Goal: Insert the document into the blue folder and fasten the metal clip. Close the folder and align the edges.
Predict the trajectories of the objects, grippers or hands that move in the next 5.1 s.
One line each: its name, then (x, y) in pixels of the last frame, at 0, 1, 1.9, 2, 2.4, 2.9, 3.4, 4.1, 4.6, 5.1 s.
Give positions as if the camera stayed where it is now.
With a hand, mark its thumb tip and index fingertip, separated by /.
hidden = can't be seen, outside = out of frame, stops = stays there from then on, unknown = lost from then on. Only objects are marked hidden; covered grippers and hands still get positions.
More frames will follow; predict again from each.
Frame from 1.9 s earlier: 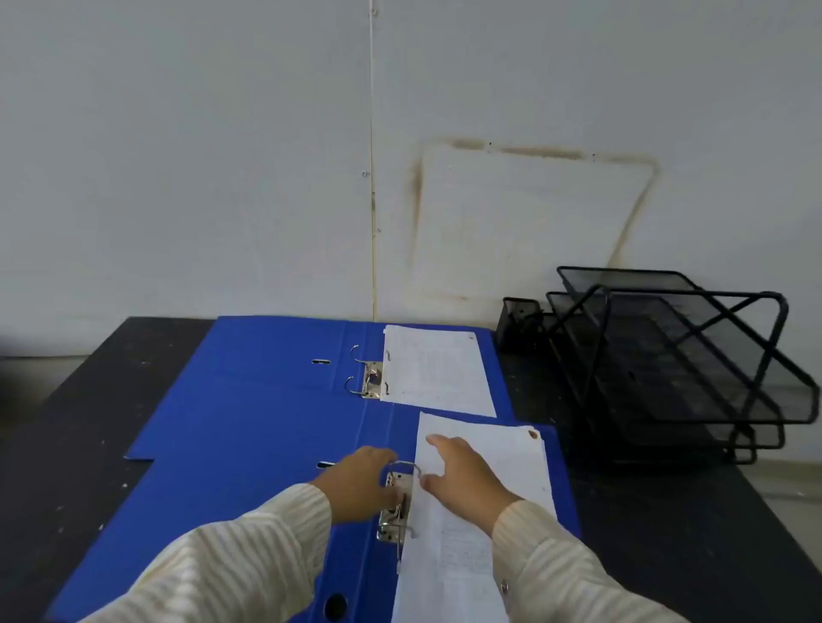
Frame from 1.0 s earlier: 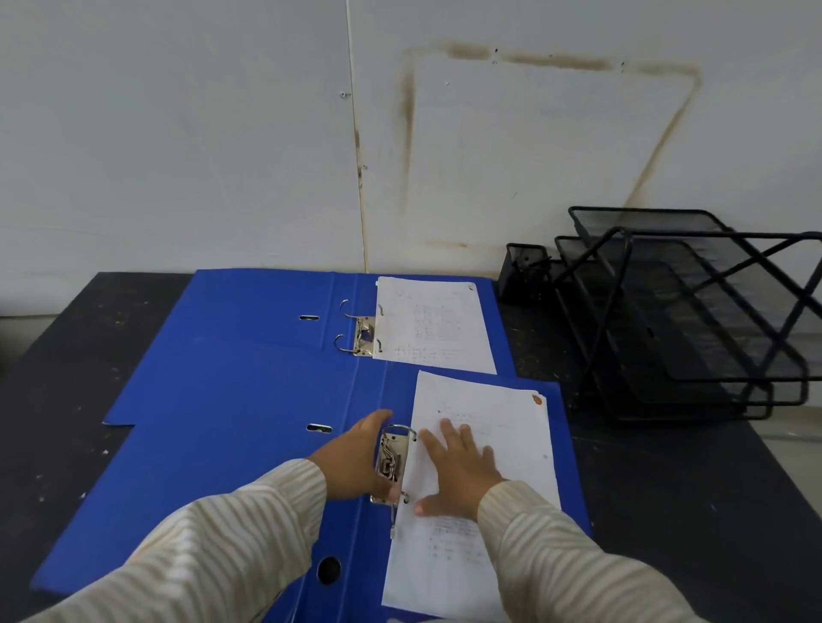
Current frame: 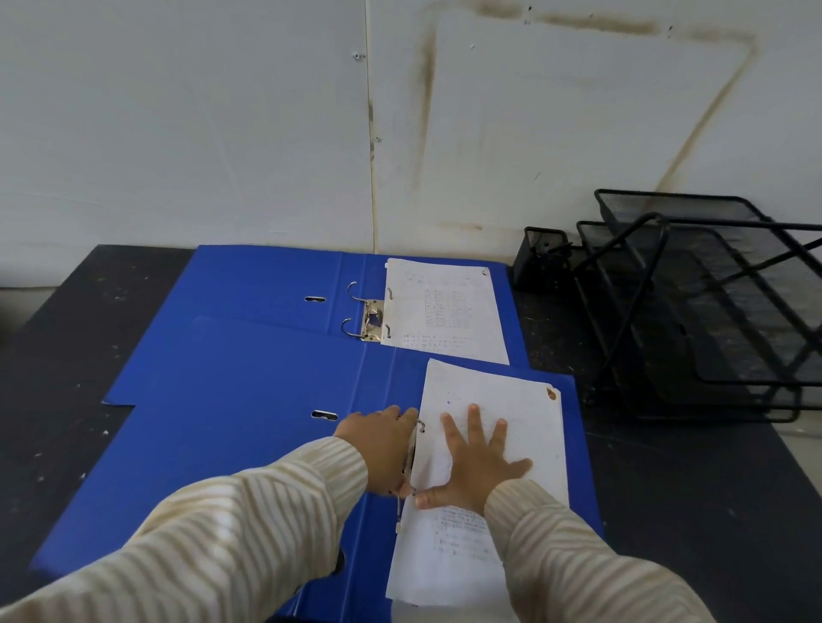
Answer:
blue lever arch binder: (353, 504) (353, 504) (308, 464) (314, 455) (324, 514) (485, 479) (492, 485) (484, 495) (479, 486) (479, 484)
white document with brown corner mark: (485, 478) (485, 478) (485, 478) (485, 478) (493, 490) (567, 601) hidden hidden hidden hidden
left hand: (406, 484)/(416, 406) (229, 465)/(197, 421) (95, 390)/(111, 378) (98, 373)/(112, 371) (261, 347)/(280, 319) (623, 485)/(619, 433) (559, 554)/(571, 484) (453, 467)/(414, 402) (435, 435)/(407, 383) (409, 394)/(394, 363)
right hand: (411, 503)/(446, 411) (332, 476)/(332, 422) (361, 426)/(377, 381) (377, 426)/(394, 384) (444, 472)/(467, 425) (542, 489)/(546, 476) (610, 457)/(565, 470) (575, 490)/(603, 454) (448, 474)/(464, 422) (418, 465)/(432, 402)

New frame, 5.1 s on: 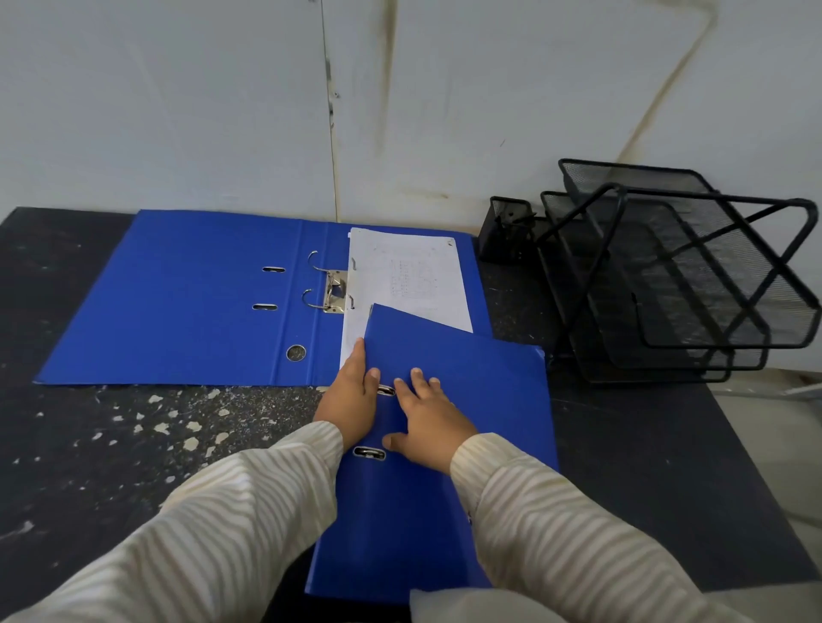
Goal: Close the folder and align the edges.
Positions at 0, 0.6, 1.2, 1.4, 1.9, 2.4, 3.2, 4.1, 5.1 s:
left hand: (373, 366)/(358, 335) (371, 365)/(357, 335) (371, 366)/(354, 339) (371, 366)/(357, 339) (372, 365)/(358, 343) (384, 394)/(364, 375) (378, 370)/(365, 382) (380, 385)/(369, 379) (374, 431)/(362, 400)
right hand: (382, 435)/(397, 372) (384, 465)/(399, 390) (390, 420)/(397, 360) (392, 421)/(399, 363) (392, 452)/(404, 383) (393, 449)/(403, 383) stops

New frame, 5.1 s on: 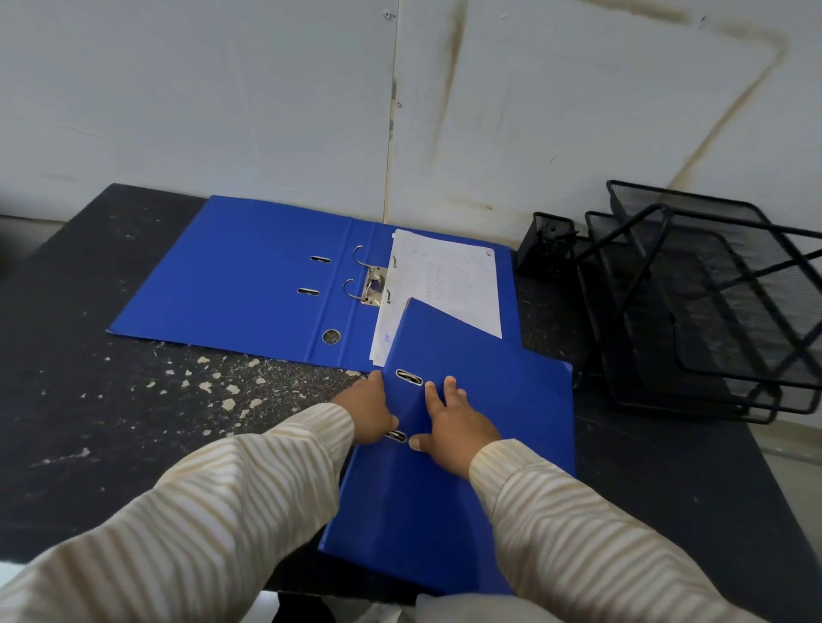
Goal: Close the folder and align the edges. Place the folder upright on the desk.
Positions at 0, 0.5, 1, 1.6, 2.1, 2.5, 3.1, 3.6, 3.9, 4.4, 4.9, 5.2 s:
blue lever arch binder: (460, 447) (459, 449) (458, 449) (453, 444) (457, 445) (462, 452) (472, 408) (437, 297) (441, 305) (491, 328) (497, 320) (458, 285)
white document with brown corner mark: hidden hidden hidden hidden hidden hidden hidden hidden (429, 217) (498, 263) (506, 258) (461, 214)
left hand: (395, 418)/(387, 388) (387, 438)/(394, 423) (389, 440)/(410, 378) (410, 404)/(416, 352) (410, 403)/(386, 374) (414, 409)/(416, 404) (406, 380)/(401, 340) (419, 374)/(385, 305) (444, 399)/(400, 333) (477, 413)/(468, 341) (496, 439)/(488, 356) (466, 406)/(455, 326)
right hand: (413, 435)/(429, 377) (413, 435)/(429, 377) (412, 433)/(429, 377) (411, 436)/(429, 379) (421, 440)/(465, 400) (432, 450)/(470, 404) (423, 405)/(458, 345) (423, 362)/(456, 263) (439, 389)/(468, 301) (454, 418)/(500, 314) (468, 442)/(486, 344) (439, 405)/(460, 307)

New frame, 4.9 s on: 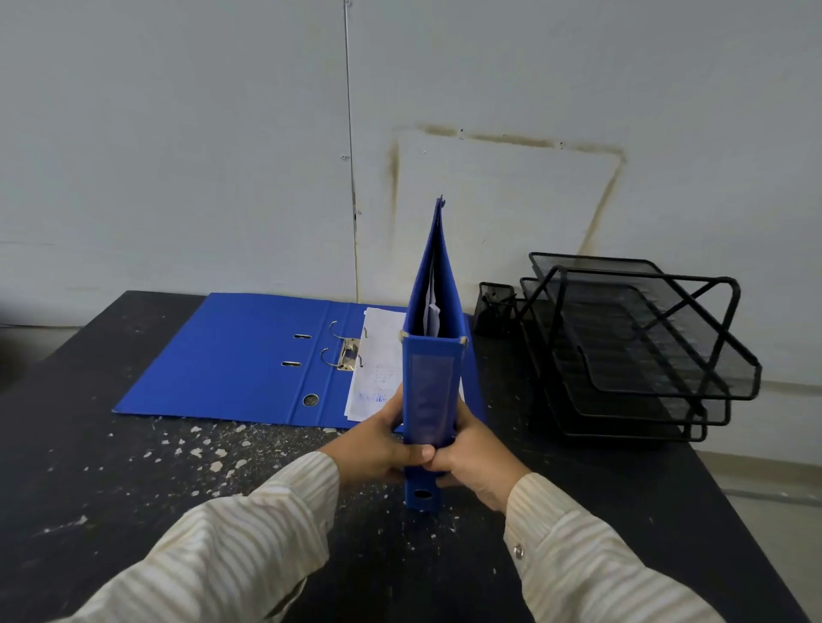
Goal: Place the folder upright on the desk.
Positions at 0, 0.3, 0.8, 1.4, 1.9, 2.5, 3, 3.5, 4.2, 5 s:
blue lever arch binder: (432, 360) (399, 335) (268, 286) (112, 271) (112, 278) (113, 281) (116, 277) stops
white document with brown corner mark: (432, 312) (393, 283) (242, 232) (61, 219) (59, 225) (60, 228) (64, 225) (66, 224) stops
left hand: (437, 456)/(431, 392) (408, 428)/(401, 369) (247, 366)/(245, 311) (27, 329)/(46, 280) (31, 330)/(40, 282) (21, 326)/(33, 278) (27, 320)/(30, 269) (33, 320)/(34, 270) (30, 316)/(52, 280) (35, 334)/(26, 305)
right hand: (416, 463)/(426, 381) (387, 430)/(401, 352) (228, 376)/(235, 306) (18, 340)/(35, 283) (21, 337)/(39, 283) (6, 327)/(44, 282) (17, 321)/(49, 279) (17, 320)/(46, 278) (17, 321)/(45, 280) (28, 336)/(47, 295)

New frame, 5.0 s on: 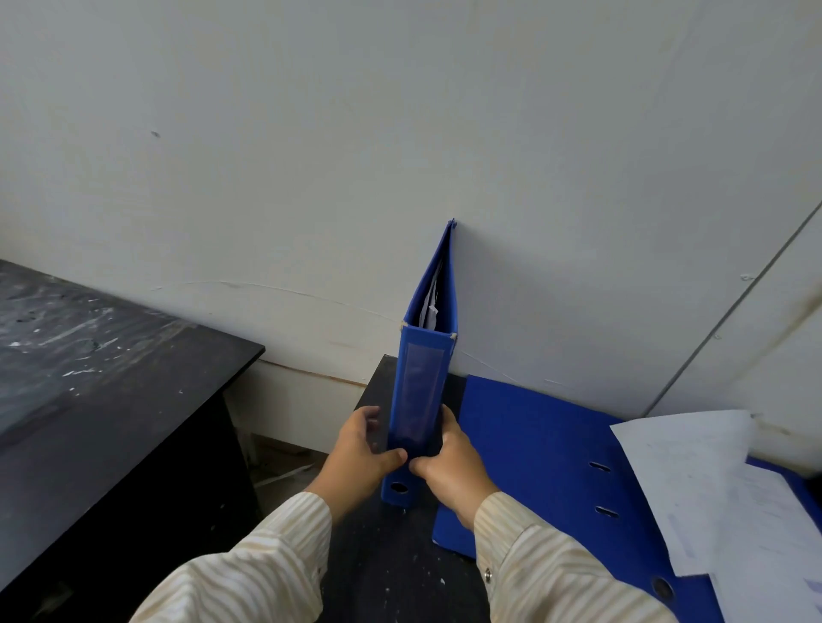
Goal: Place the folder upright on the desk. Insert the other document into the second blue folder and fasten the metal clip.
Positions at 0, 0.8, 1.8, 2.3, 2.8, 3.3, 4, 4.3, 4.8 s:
blue lever arch binder: (425, 360) (389, 352) stops
white printed document: (706, 497) (706, 497) outside (776, 556) stops
left hand: (405, 453)/(380, 404) (525, 536)/(514, 517) (811, 581)/outside outside/(768, 605) (735, 594)/(705, 555) (682, 539)/(654, 500) (723, 579)/(694, 507) (674, 585)/(648, 527) (557, 552)/(522, 503)
right hand: (407, 458)/(419, 405) (526, 495)/(548, 452) outside outside/(769, 568) (763, 618)/(756, 570) (714, 595)/(705, 536) (716, 596)/(702, 538) (722, 608)/(687, 553) (651, 607)/(645, 547)

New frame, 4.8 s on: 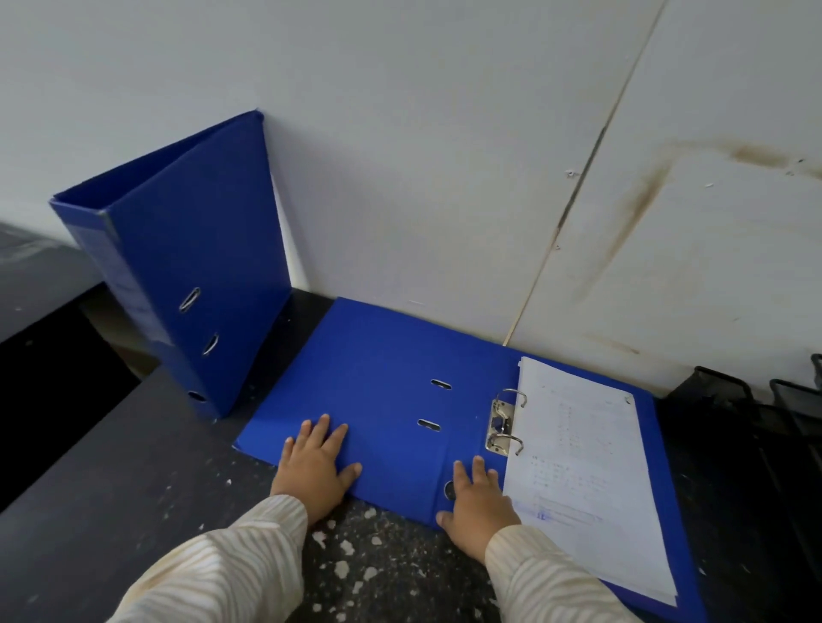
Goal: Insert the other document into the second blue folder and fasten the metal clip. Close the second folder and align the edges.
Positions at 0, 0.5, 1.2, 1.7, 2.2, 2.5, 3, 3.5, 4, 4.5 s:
blue lever arch binder: (456, 428) (457, 425) (459, 420) (488, 432) (561, 418) (576, 442) (556, 458) (548, 464) (548, 458) (543, 457)
left hand: (359, 458)/(342, 415) (321, 430)/(274, 405) (254, 390)/(267, 373) (391, 390)/(392, 338) (610, 515)/(618, 428) (591, 496)/(581, 442) (529, 470)/(496, 409) (525, 488)/(496, 421) (498, 420)/(471, 386) (493, 369)/(497, 373)
right hand: (437, 506)/(457, 456) (427, 510)/(454, 456) (429, 509)/(452, 454) (447, 484)/(464, 458) (671, 371)/(645, 351) (701, 450)/(686, 403) (670, 537)/(654, 503) (592, 527)/(632, 500) (521, 456)/(539, 428) (508, 402)/(514, 381)

